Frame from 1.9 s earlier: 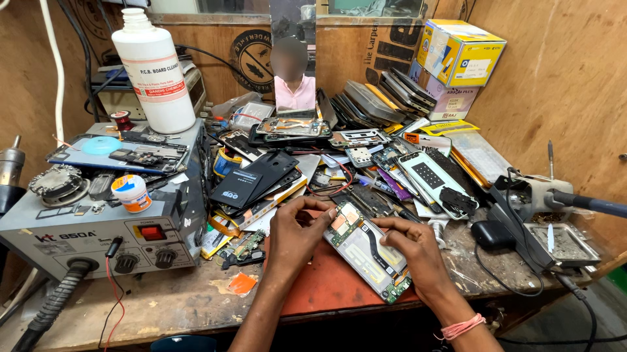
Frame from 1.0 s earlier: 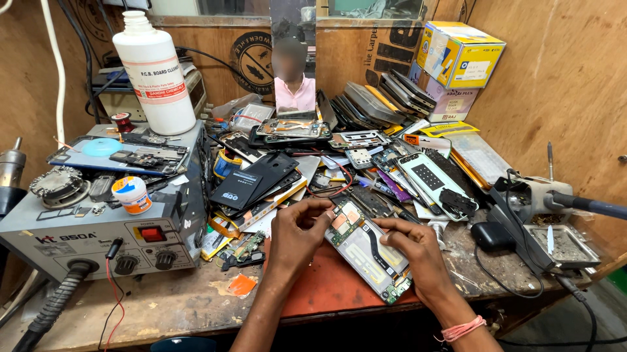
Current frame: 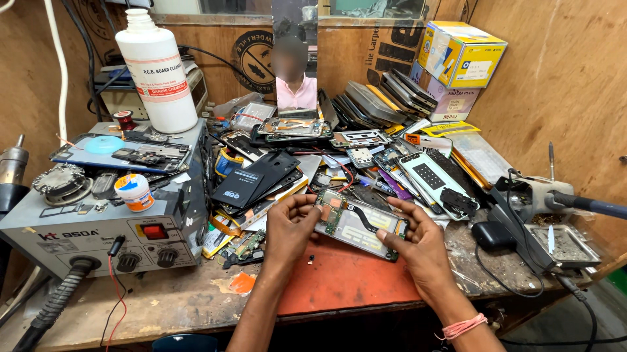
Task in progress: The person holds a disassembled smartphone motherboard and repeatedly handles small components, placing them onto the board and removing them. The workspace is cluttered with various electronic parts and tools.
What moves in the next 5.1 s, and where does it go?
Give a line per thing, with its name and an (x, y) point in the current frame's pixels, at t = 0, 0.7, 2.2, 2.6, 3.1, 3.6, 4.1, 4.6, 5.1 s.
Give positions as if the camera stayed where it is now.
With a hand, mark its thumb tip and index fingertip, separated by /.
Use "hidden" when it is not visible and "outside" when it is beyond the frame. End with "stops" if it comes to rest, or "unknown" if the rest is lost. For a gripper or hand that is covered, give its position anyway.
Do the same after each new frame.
opened smartphone with exposed motherboard: (362, 225) (362, 226) (358, 236) (357, 236) (357, 236) (357, 237) (357, 239) (381, 216) (375, 221)
left hand: (321, 207)/(319, 198) (320, 216)/(318, 203) (315, 237)/(311, 213) (318, 236)/(318, 218) (316, 236)/(315, 215) (310, 237)/(314, 215) (317, 238)/(317, 222) (300, 218)/(301, 206) (301, 232)/(304, 220)
right hand: (377, 235)/(388, 200) (382, 230)/(394, 198) (369, 243)/(376, 215) (369, 244)/(376, 215) (369, 244)/(376, 216) (368, 244)/(377, 216) (368, 246)/(376, 217) (394, 226)/(407, 206) (390, 230)/(404, 207)

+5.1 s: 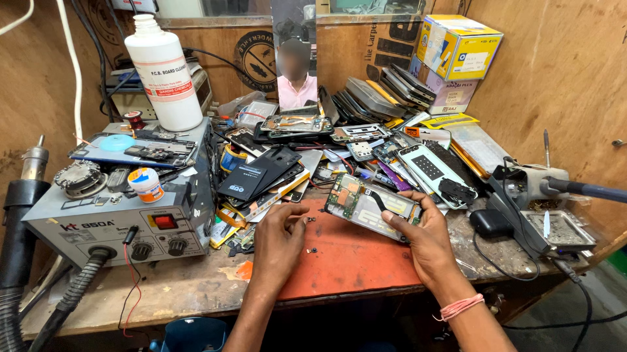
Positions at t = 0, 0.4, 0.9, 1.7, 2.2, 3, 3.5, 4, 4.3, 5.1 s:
opened smartphone with exposed motherboard: (372, 208) (369, 211) (369, 212) (367, 216) (366, 216) (365, 216) (365, 215) (365, 214) (365, 215) (361, 219)
left hand: (302, 221)/(304, 209) (310, 221)/(309, 220) (307, 223)/(309, 218) (322, 224)/(319, 218) (322, 226)/(317, 218) (314, 220)/(312, 220) (312, 228)/(310, 226) (316, 243)/(321, 234) (313, 237)/(314, 229) (323, 230)/(322, 223)
right hand: (386, 216)/(399, 195) (382, 220)/(396, 197) (380, 219)/(394, 198) (377, 222)/(388, 200) (377, 222)/(388, 201) (377, 221)/(388, 200) (376, 222)/(387, 201) (378, 220)/(389, 199) (377, 220)/(388, 200) (376, 219)/(383, 202)

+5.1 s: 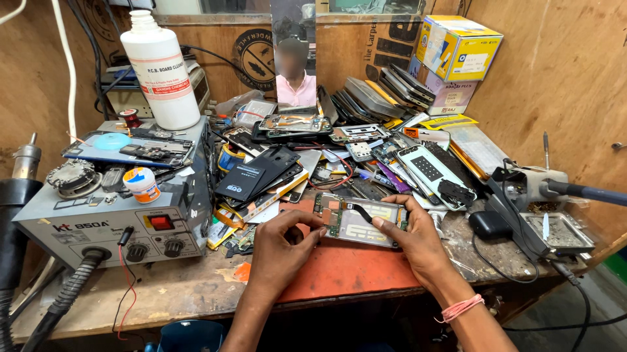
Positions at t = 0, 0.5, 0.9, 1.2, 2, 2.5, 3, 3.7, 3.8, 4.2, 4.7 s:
opened smartphone with exposed motherboard: (360, 220) (360, 218) (360, 218) (360, 218) (360, 220) (359, 220) (358, 221) (358, 220) (359, 220) (368, 209) (382, 202)
left hand: (321, 231)/(320, 225) (320, 235)/(319, 225) (316, 234)/(319, 227) (316, 233)/(318, 225) (320, 233)/(319, 228) (322, 231)/(306, 218) (317, 230)/(317, 223) (321, 232)/(317, 217) (321, 232)/(319, 217) (305, 213)/(310, 214) (315, 241)/(312, 238)
right hand: (374, 220)/(381, 203) (376, 219)/(383, 203) (376, 219)/(382, 203) (375, 219)/(382, 203) (375, 219)/(382, 204) (376, 220)/(382, 204) (375, 221)/(383, 204) (376, 221)/(384, 203) (377, 221)/(383, 203) (385, 213)/(396, 197) (399, 209)/(412, 194)

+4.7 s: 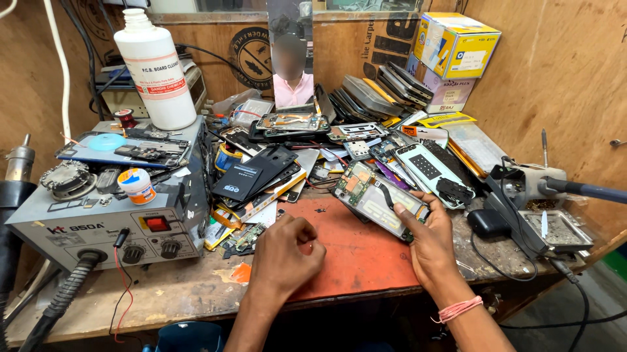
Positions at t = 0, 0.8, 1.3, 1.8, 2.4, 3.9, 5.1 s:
opened smartphone with exposed motherboard: (381, 201) (368, 211) (369, 211) (367, 213) (365, 215) (362, 218) (361, 220)
left hand: (314, 241)/(311, 238) (279, 219)/(285, 202) (298, 228)/(299, 219) (318, 243)/(318, 237) (316, 231)/(315, 222) (315, 232)/(312, 226) (315, 231)/(311, 224)
right hand: (398, 208)/(411, 194) (383, 214)/(394, 197) (384, 213)/(396, 197) (383, 215)/(394, 198) (381, 215)/(391, 199) (379, 218)/(385, 202) (377, 220)/(383, 203)

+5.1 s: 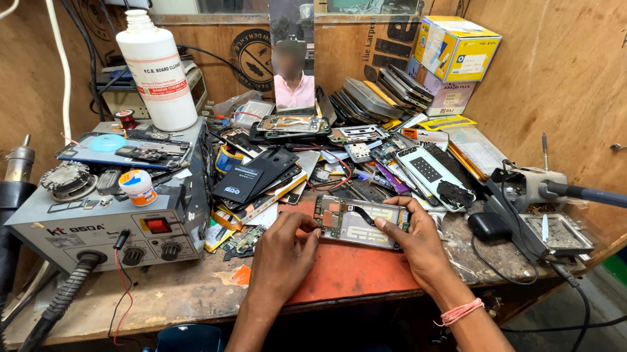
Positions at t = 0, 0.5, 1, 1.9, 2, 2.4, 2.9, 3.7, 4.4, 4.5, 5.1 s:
left hand: (315, 233)/(311, 226) (324, 235)/(316, 231) (326, 237)/(316, 231) (326, 248)/(319, 235) (325, 246)/(320, 237) (325, 241)/(319, 239) (326, 245)/(321, 240) (325, 241)/(324, 233) stops

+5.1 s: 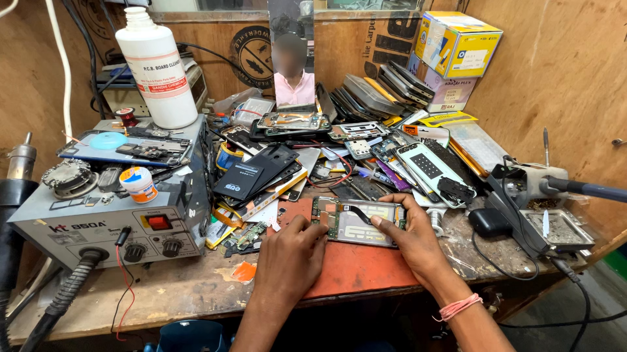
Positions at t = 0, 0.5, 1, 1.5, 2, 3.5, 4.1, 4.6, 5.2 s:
left hand: (323, 236)/(322, 231) (324, 239)/(323, 234) (322, 242)/(324, 234) (324, 247)/(324, 235) (324, 236)/(322, 232) (316, 222)/(303, 200) (329, 215)/(323, 203) stops

